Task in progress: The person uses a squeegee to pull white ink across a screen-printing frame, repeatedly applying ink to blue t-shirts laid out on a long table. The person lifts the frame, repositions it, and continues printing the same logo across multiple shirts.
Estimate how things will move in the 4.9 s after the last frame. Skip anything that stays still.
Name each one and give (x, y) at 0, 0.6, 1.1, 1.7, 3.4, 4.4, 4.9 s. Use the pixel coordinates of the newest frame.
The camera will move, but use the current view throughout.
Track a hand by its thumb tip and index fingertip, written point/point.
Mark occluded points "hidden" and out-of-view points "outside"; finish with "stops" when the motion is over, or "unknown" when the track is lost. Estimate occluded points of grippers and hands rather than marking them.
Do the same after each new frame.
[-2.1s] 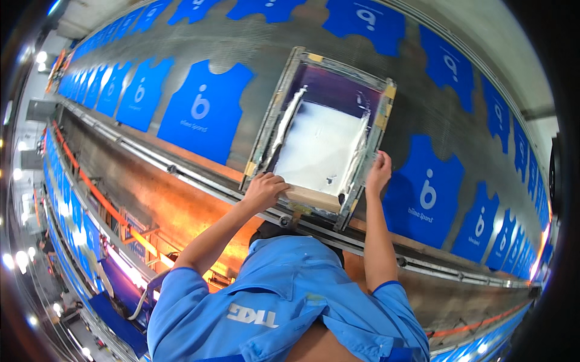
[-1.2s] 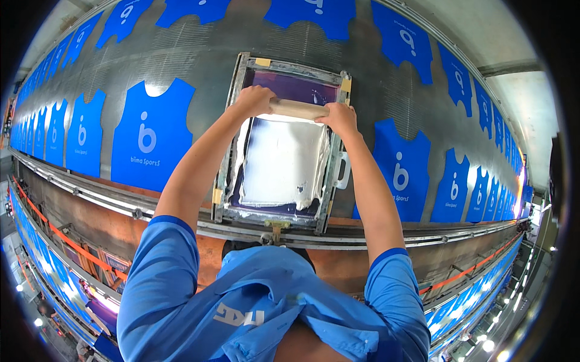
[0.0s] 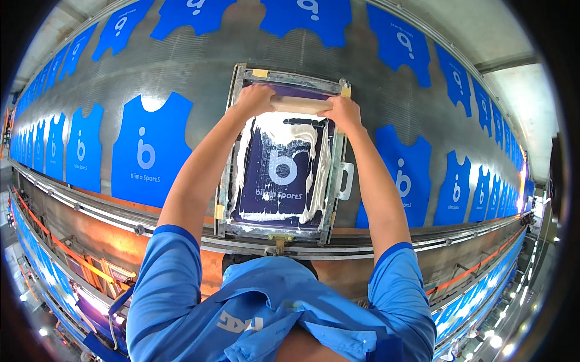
wooden squeegee: (298, 105) (286, 171) (290, 160) (294, 109) (288, 207) (292, 118) (280, 193)
left hand: (272, 111)/(272, 98) (258, 170)/(260, 165) (280, 161)/(267, 152) (281, 109)/(275, 99) (259, 208)/(265, 202) (267, 121)/(266, 110) (255, 191)/(258, 187)
right hand: (319, 115)/(327, 106) (308, 176)/(312, 167) (306, 165)/(311, 158) (346, 147)/(351, 143) (348, 144)/(346, 142) (313, 126)/(321, 115) (304, 194)/(305, 186)

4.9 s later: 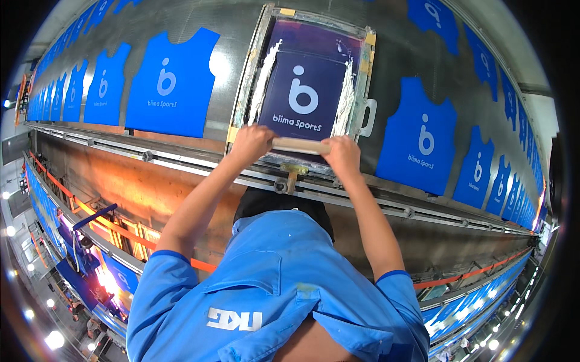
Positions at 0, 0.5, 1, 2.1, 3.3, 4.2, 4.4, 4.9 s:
metal screen-printing frame: (304, 89) (304, 89) (304, 89) (304, 89) (323, 82) (306, 86) (301, 83) (301, 83)
wooden squeegee: (297, 146) (322, 60) (319, 72) (297, 131) (322, 144) (299, 149) (309, 96) (320, 62)
left hand: (270, 140)/(274, 136) (295, 63)/(295, 51) (291, 72)/(292, 60) (291, 130)/(278, 118) (287, 146)/(303, 136) (263, 152)/(275, 140) (276, 102)/(285, 93) (292, 62)/(300, 52)
right hand: (323, 151)/(325, 143) (342, 74)/(353, 66) (339, 84)/(349, 76) (319, 133)/(324, 128) (389, 80)/(388, 80) (373, 103)/(372, 101) (369, 106)/(369, 103) (342, 74)/(351, 64)

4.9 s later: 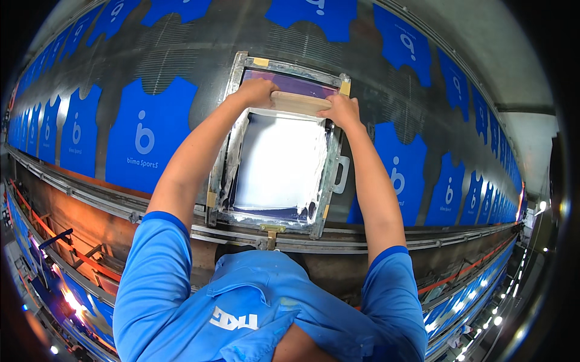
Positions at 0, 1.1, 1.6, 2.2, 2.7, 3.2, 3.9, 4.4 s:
wooden squeegee: (297, 103) (297, 113) (299, 110) (280, 184) (289, 171) (295, 165) (284, 150) (266, 160)
left hand: (271, 105)/(277, 93) (269, 116)/(271, 107) (273, 113)/(276, 101) (251, 184)/(259, 176) (251, 175)/(263, 165) (260, 163)/(271, 155) (275, 157)/(256, 140) (257, 164)/(237, 153)
right hand: (319, 115)/(327, 102) (317, 123)/(325, 116) (318, 121)/(329, 113) (305, 192)/(305, 180) (317, 179)/(315, 169) (319, 172)/(320, 163) (306, 161)/(311, 155) (288, 168)/(291, 158)

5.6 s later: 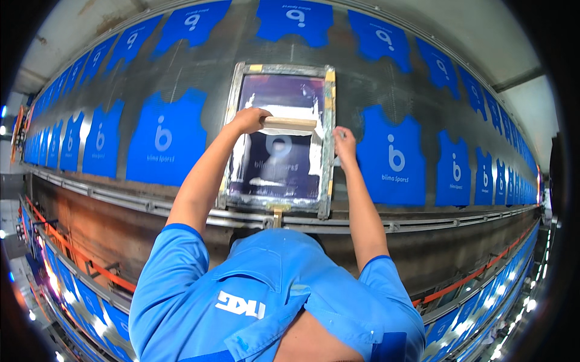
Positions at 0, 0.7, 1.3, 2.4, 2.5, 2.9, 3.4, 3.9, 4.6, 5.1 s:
wooden squeegee: (286, 125) (287, 187) (286, 199) (306, 112) (298, 127) (289, 186) (293, 101) (294, 117) (289, 182) (297, 117)
left hand: (259, 126)/(271, 119) (263, 194)/(266, 184) (254, 207)/(263, 195) (277, 116)/(281, 106) (273, 133)/(276, 124) (261, 190)/(267, 184) (270, 111)/(272, 101) (268, 124)/(271, 115) (275, 188)/(272, 175) (282, 126)/(282, 114)
right hand: (333, 131)/(337, 129) (352, 120)/(350, 119) (352, 133)/(350, 131) (324, 116)/(333, 109) (322, 133)/(329, 125) (312, 189)/(316, 181) (315, 108)/(323, 99) (312, 124)/(323, 115) (308, 187)/(314, 178) (346, 131)/(350, 126)

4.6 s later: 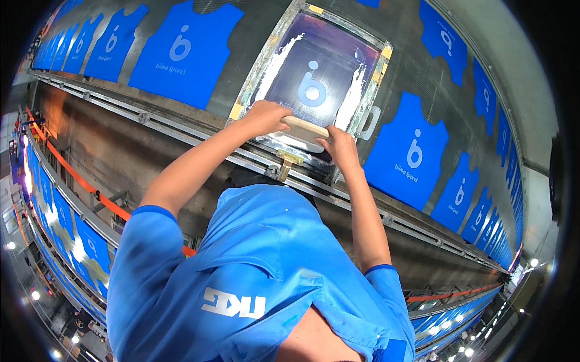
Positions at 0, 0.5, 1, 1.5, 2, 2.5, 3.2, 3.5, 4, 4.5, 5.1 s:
metal screen-printing frame: (312, 89) (312, 89) (312, 89) (336, 105) (306, 76) (316, 82) stops
wooden squeegee: (302, 129) (332, 69) (336, 76) (323, 163) (294, 131) (306, 141) (333, 54) (324, 70) (294, 133) (335, 46) (308, 103)
left hand: (285, 129)/(286, 115) (314, 71)/(317, 60) (313, 73)/(326, 68) (294, 158)/(305, 151) (263, 129)/(267, 120) (273, 140)/(284, 131) (306, 51)/(314, 40) (297, 69)/(303, 58) (266, 125)/(274, 120) (308, 44)/(312, 33) (279, 96)/(282, 91)
right hand: (319, 141)/(328, 134) (375, 102)/(380, 100) (382, 106)/(381, 103) (403, 117)/(402, 113) (377, 99)/(375, 96) (378, 108)/(377, 106) (355, 68)/(362, 57) (342, 86)/(352, 81) (319, 142)/(323, 136) (351, 61)/(361, 57) (328, 115)/(337, 110)

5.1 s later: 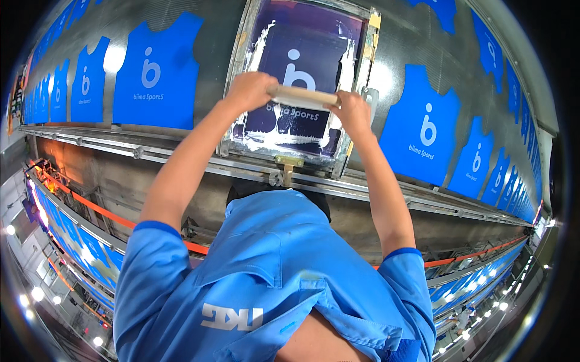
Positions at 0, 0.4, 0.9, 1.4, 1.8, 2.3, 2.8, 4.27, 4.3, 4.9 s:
metal screen-printing frame: (301, 80) (301, 80) (301, 80) (301, 80) (307, 62) (318, 65) stops
wooden squeegee: (304, 97) (289, 127) (299, 103) (321, 37) (310, 109) (317, 123) (324, 130) (350, 155) (350, 156) (354, 154)
left hand: (269, 95)/(272, 89) (264, 128)/(266, 117) (278, 96)/(279, 85) (295, 42)/(305, 29) (281, 114)/(296, 104) (292, 124)/(296, 113) (237, 125)/(222, 97) (204, 89)/(197, 62) (199, 85)/(190, 60) (215, 125)/(207, 95)
right hand: (328, 106)/(337, 98) (313, 134)/(320, 127) (330, 103)/(335, 96) (372, 91)/(370, 90) (383, 71)/(381, 72) (370, 82)/(385, 74) (343, 142)/(343, 128) (367, 165)/(366, 151) stops

